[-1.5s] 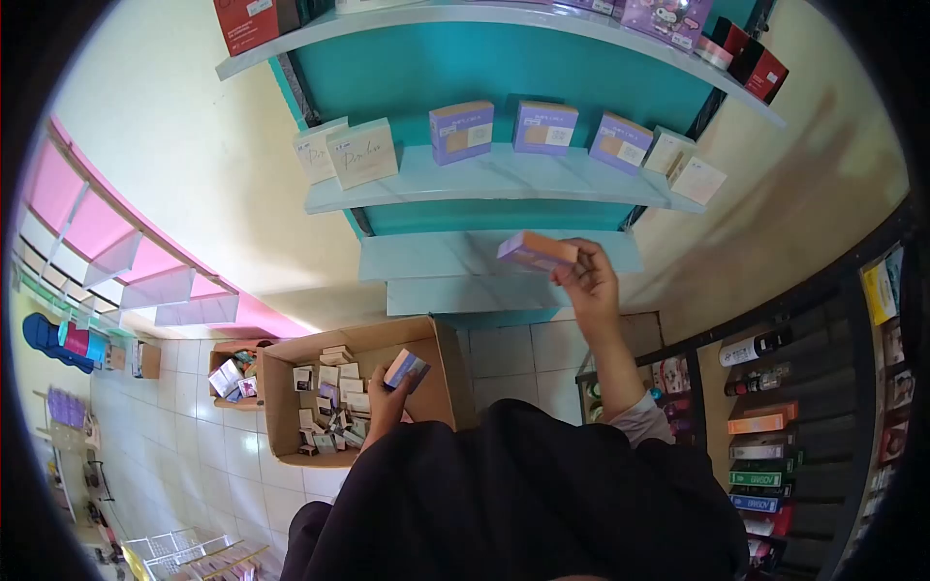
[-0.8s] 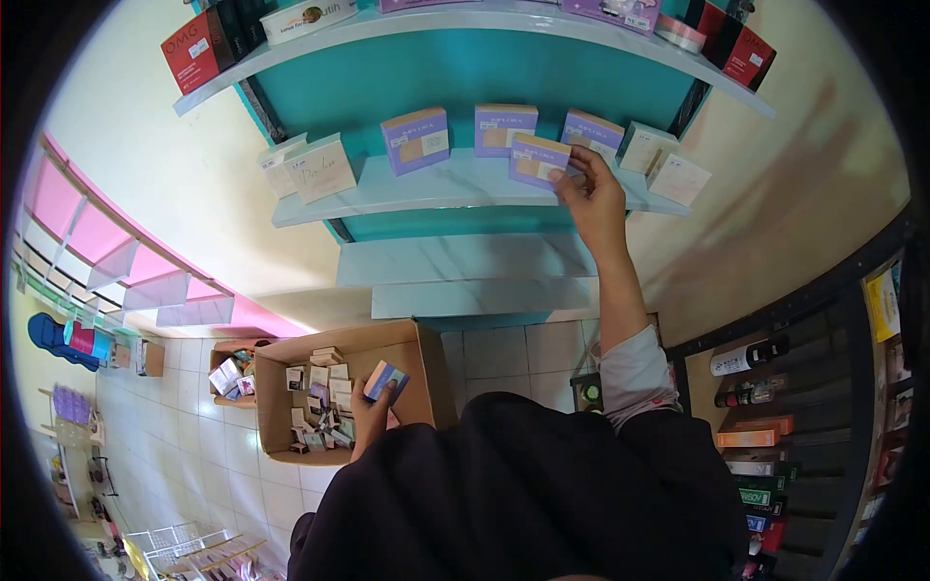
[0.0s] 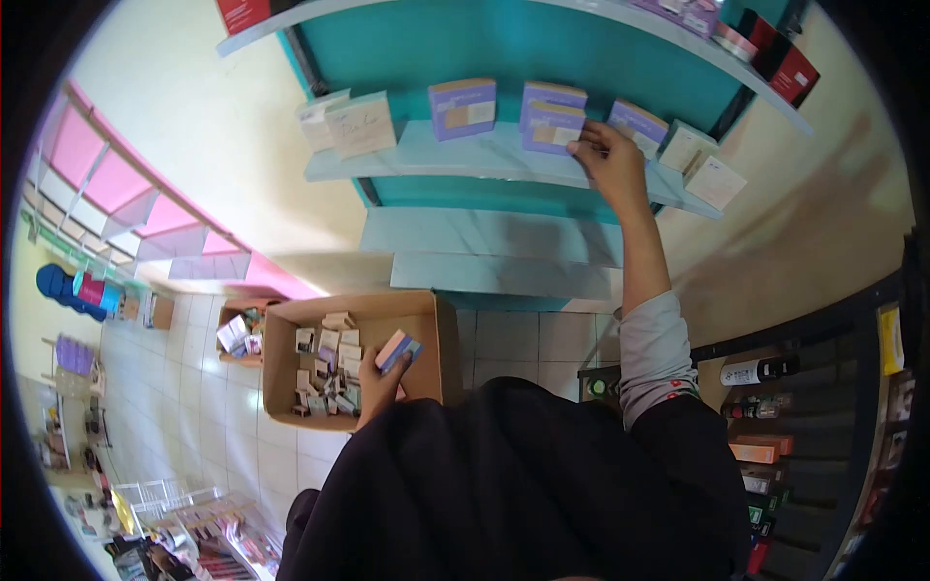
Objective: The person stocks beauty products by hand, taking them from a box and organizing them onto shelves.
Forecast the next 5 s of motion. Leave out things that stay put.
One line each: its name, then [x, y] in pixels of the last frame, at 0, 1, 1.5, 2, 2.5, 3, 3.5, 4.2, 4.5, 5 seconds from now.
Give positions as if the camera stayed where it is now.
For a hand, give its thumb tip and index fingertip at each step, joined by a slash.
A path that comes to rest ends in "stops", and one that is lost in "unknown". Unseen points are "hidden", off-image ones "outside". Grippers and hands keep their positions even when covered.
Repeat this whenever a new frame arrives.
purple and tan cosmetic box: [398, 352] [458, 262] [471, 125] stops
left hand: [405, 356]/[395, 347] [446, 285]/[430, 258] [460, 139]/[442, 119] [461, 150]/[445, 124] [457, 152]/[435, 120] [411, 215]/[389, 175] [409, 227]/[389, 189] [301, 374]/[292, 369] [326, 369]/[308, 352] [330, 358]/[315, 346]
right hand: [577, 142]/[584, 123] [494, 276]/[499, 238] [554, 292]/[561, 268] [558, 292]/[564, 269] [591, 189]/[607, 156] [564, 147]/[575, 107] [567, 148]/[592, 103] [408, 360]/[395, 342] [376, 360]/[368, 342] [370, 370]/[365, 353]

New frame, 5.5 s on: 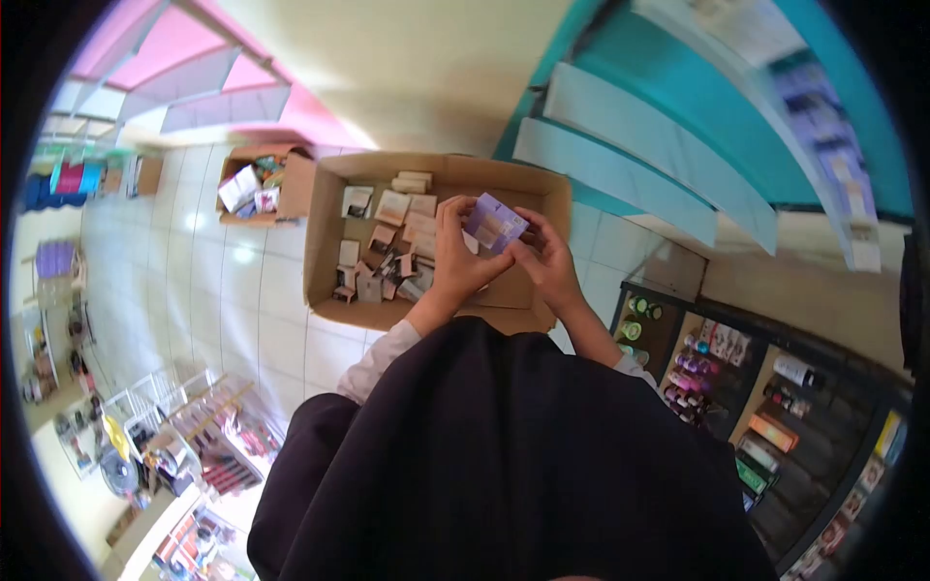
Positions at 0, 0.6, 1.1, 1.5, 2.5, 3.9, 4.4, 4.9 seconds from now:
purple and tan cosmetic box: [494, 224] [725, 256] [858, 217] stops
beige foundation bottle with black cap: hidden hidden hidden hidden hidden [462, 288] [461, 272] [490, 271]
pink square box: [469, 280] [469, 280] [469, 280] [469, 280] [469, 280] [499, 277] [509, 280] [509, 280]
left hand: [509, 244]/[475, 202] [714, 290]/[716, 247] [691, 293]/[690, 255] [670, 295]/[663, 256] [410, 288]/[413, 285] [458, 279]/[455, 263] [462, 272]/[452, 248] [402, 270]/[386, 271]
right hand: [511, 243]/[517, 214] [717, 284]/[715, 256] [861, 236]/[865, 228] [854, 228]/[861, 220] [666, 251]/[654, 250] [501, 288]/[504, 263] [468, 294]/[469, 273] [479, 282]/[484, 275]

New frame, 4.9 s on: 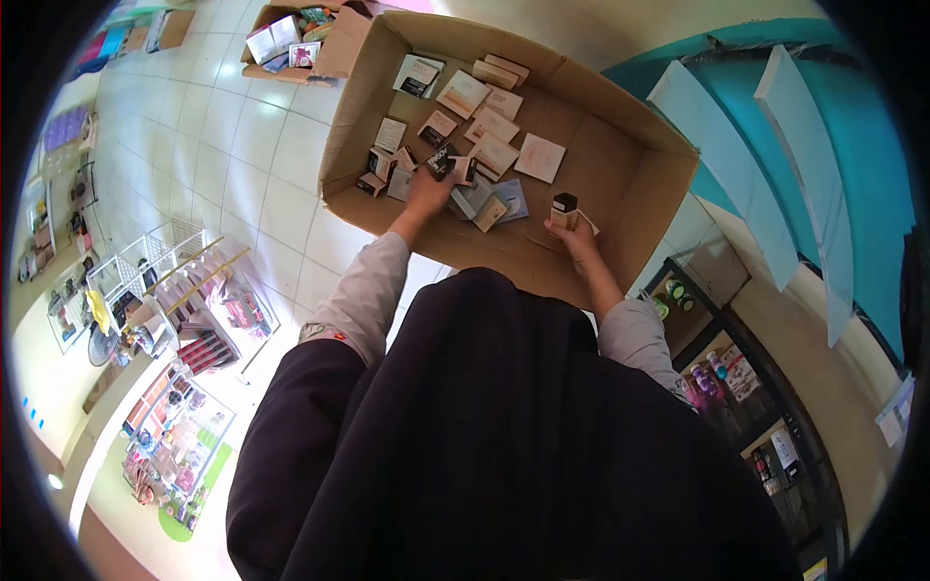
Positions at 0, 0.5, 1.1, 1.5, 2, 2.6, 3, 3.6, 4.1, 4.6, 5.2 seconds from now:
beige foundation bottle with black cap: [564, 214] [581, 220] [587, 233] [637, 261] [804, 396] hidden hidden hidden hidden hidden hidden
beige foundation bottle with black cap: hidden [460, 189] [451, 182] [445, 178] [584, 249] hidden hidden hidden hidden hidden hidden
small peach and black box: [464, 170] [526, 147] stops
left hand: [454, 174]/[432, 169] [528, 217]/[522, 186] [479, 182]/[478, 174] [473, 193]/[468, 179] [572, 243]/[567, 173] unknown
right hand: [546, 223]/[553, 215] [562, 226]/[571, 219] [574, 242]/[584, 236] [618, 274]/[630, 251] [804, 407]/[817, 384] unknown

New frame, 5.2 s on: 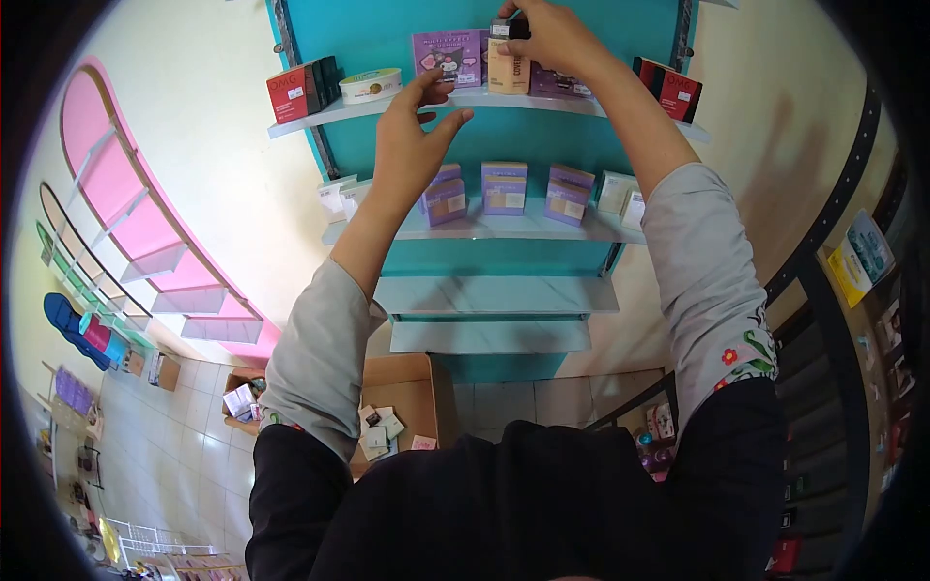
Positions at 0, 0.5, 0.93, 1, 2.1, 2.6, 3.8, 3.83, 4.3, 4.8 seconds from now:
left hand: [468, 112]/[442, 71] [481, 113]/[459, 73] [501, 110]/[474, 81] [503, 110]/[477, 82] [325, 438]/[319, 435] [373, 455]/[363, 451] [358, 467]/[353, 466] [358, 467]/[352, 466] [355, 470]/[352, 469] [339, 445]/[331, 437]
right hand: [508, 46]/[506, 18] [531, 34]/outside [522, 84]/[539, 73] [521, 83]/[538, 72] [409, 408]/[412, 402] [398, 434]/[402, 423] [390, 447]/[391, 434] [391, 449]/[393, 435] [390, 461]/[397, 448] [399, 436]/[408, 430]

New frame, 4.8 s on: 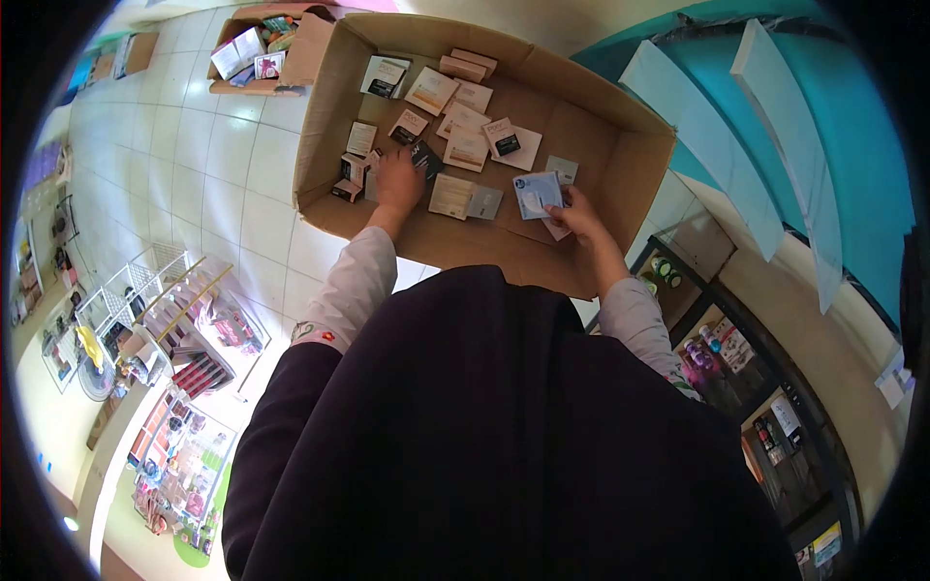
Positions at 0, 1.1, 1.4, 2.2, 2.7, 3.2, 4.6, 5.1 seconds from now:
light blue cosmetic box: [538, 195] [359, 198] [390, 178] [859, 261] [848, 218] [845, 208] [843, 215] [843, 215]
pale green and beige cosmetic box: [450, 196] [449, 198] [463, 196] [858, 302] [859, 284] [849, 257] stops
left hand: [426, 172]/[413, 153] [343, 196]/[344, 178] [386, 185]/[357, 161] [852, 262]/[858, 225] [835, 221]/[844, 191] [826, 210]/[832, 184] [794, 207]/[803, 178] [408, 186]/[397, 193]
right hand: [545, 203]/[552, 190] [464, 204]/[468, 178] [467, 199]/[460, 173] [852, 301]/[860, 287] [844, 292]/[861, 282] [837, 265]/[845, 259] [825, 326]/[816, 316] [685, 252]/[676, 244]

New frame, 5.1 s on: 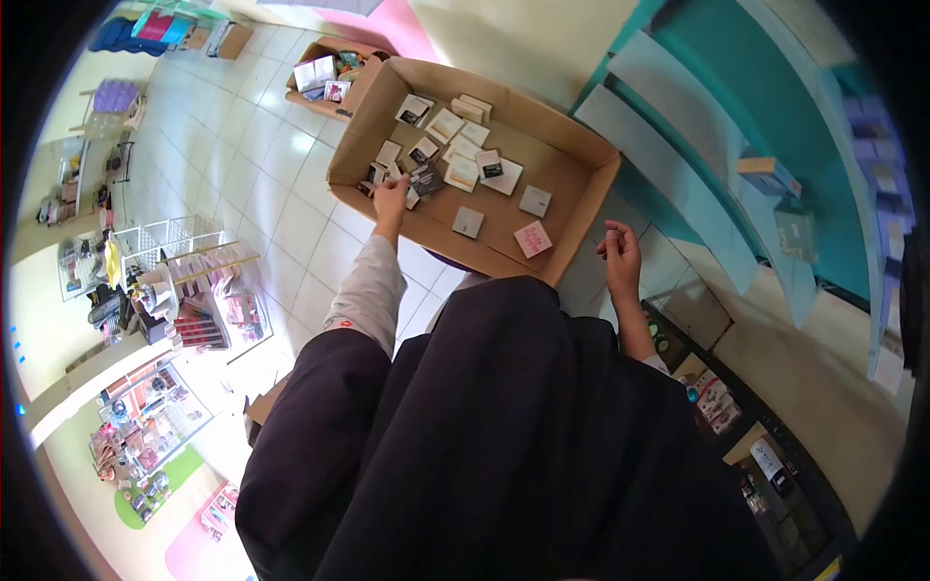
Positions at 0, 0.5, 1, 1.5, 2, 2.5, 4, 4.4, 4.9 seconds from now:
black box with white lettering: [426, 180] [428, 178] [432, 166] [662, 244] [772, 223] [772, 218] [783, 227] stops
left hand: [409, 182]/[401, 187] [417, 183]/[414, 170] [428, 172]/[423, 159] [657, 264]/[668, 236] [625, 298]/[651, 262] [593, 287]/[612, 250] [421, 175]/[422, 169] [389, 180]/[395, 175] [393, 184]/[401, 176]
right hand: [611, 230]/[604, 226] [538, 243]/[538, 237] [522, 232]/[532, 220] [631, 245]/[692, 256] [756, 214]/[788, 253] [756, 206]/[788, 247] [509, 219]/[519, 209] [531, 227]/[540, 213] [527, 248]/[532, 233]

